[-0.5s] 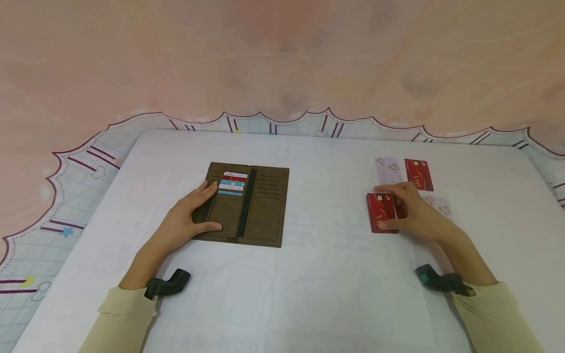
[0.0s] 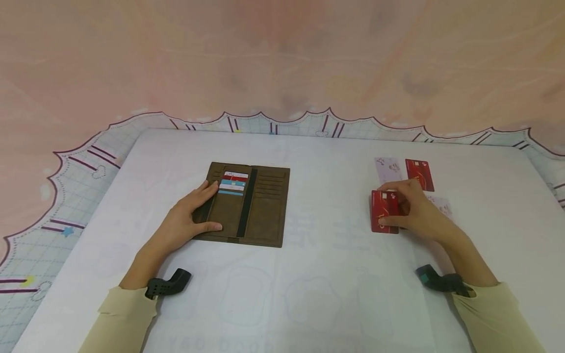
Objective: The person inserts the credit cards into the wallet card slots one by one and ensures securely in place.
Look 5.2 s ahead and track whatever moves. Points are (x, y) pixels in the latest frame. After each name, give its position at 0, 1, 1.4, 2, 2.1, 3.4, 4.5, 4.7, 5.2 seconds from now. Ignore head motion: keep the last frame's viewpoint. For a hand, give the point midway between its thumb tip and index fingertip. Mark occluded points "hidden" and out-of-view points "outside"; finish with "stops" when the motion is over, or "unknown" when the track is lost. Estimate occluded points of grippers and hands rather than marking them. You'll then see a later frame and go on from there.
red VIP card: (385, 211) (376, 192) (349, 176) (311, 168) (305, 167) (271, 179) (270, 182) stops
right hand: (374, 205) (370, 178) (345, 161) (308, 152) (301, 152) (266, 167) (266, 173) (266, 174) (265, 178)

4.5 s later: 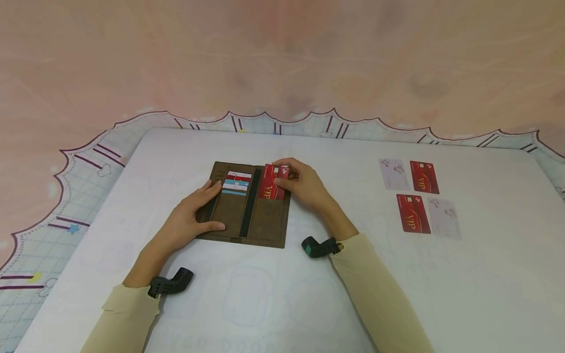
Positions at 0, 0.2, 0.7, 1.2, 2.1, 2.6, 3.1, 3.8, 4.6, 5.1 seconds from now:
red VIP card: (274, 182) (274, 184) (273, 186) (272, 189) (270, 191) (270, 194) stops
right hand: (269, 173) (269, 175) (268, 178) (266, 183) (266, 188) (265, 191) (265, 194) (267, 195) (275, 194) (278, 193)

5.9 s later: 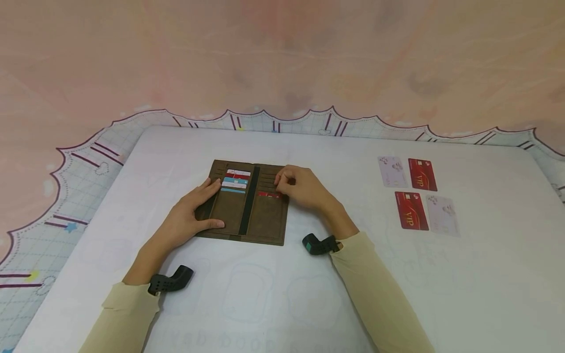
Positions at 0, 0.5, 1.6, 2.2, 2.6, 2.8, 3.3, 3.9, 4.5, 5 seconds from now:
red VIP card: (411, 211) (411, 211) (411, 211) (412, 211) (412, 210) (411, 210) (414, 207) (414, 192) (385, 170) (335, 157)
right hand: (276, 190) (314, 178) (409, 204) (405, 208) (404, 207) (404, 207) (407, 202) (406, 180) (380, 160) (333, 146)

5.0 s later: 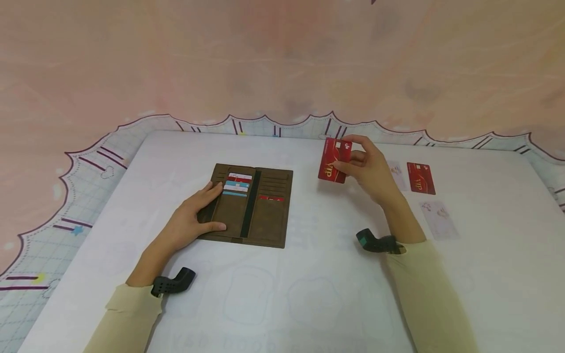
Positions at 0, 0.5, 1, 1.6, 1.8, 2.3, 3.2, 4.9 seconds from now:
red VIP card: (335, 161) (303, 163) (286, 168) (281, 174) (279, 176) (277, 179) (274, 185) (272, 192)
right hand: (333, 150) (301, 151) (288, 159) (283, 168) (282, 170) (279, 172) (274, 178) (272, 189)

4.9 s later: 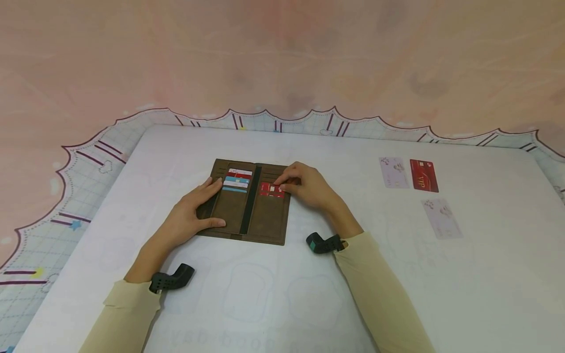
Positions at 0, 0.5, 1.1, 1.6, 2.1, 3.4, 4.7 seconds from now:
right hand: (273, 186) (273, 188) (273, 189) (274, 189) (271, 189) (381, 158) (388, 167)

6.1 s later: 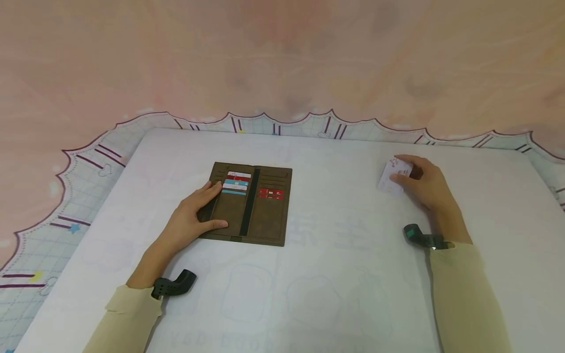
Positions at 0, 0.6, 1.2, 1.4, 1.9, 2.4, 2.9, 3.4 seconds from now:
pale lilac patterned card: (395, 176) (391, 170) (360, 159) (345, 157) (314, 155) (293, 164) (285, 165) (278, 169)
right hand: (388, 165) (387, 155) (356, 144) (342, 141) (311, 139) (292, 150) (284, 151) (280, 157)

